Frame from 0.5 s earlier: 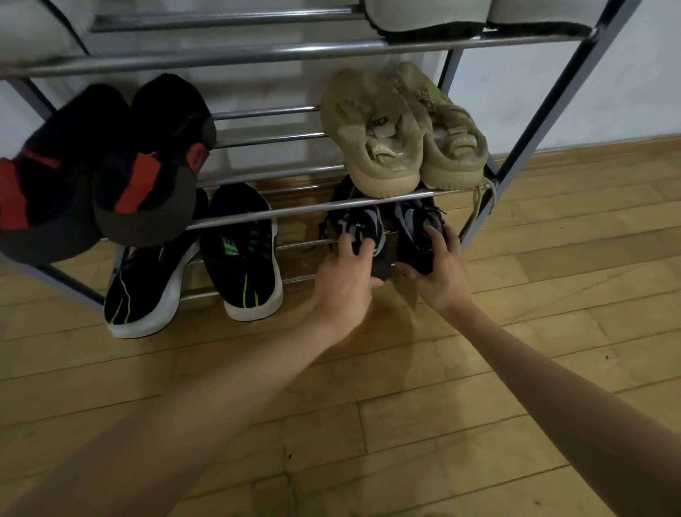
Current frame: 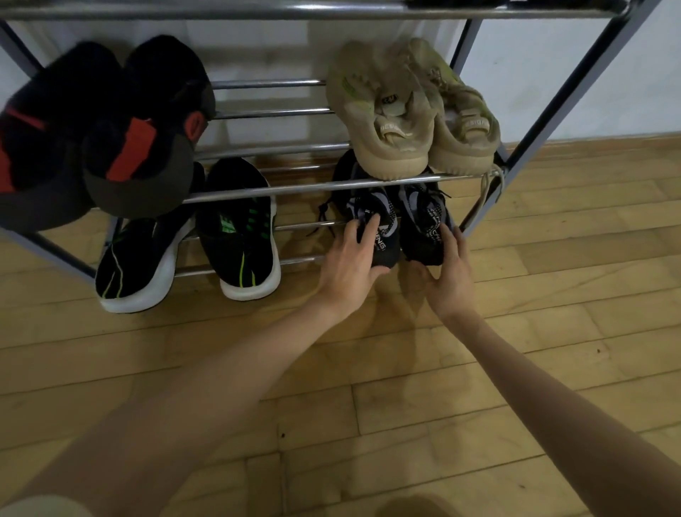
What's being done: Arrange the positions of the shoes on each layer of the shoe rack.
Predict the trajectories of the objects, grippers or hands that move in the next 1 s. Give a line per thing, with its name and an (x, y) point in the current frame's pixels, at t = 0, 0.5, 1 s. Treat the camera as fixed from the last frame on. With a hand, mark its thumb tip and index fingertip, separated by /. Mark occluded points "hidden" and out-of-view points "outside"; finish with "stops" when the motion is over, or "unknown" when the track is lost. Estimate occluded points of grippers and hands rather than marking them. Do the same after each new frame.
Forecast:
left hand: (387, 267)/(374, 215) (150, 303)/(93, 275) (167, 304)/(134, 259)
right hand: (415, 261)/(444, 226) (253, 303)/(270, 241) (229, 295)/(243, 245)

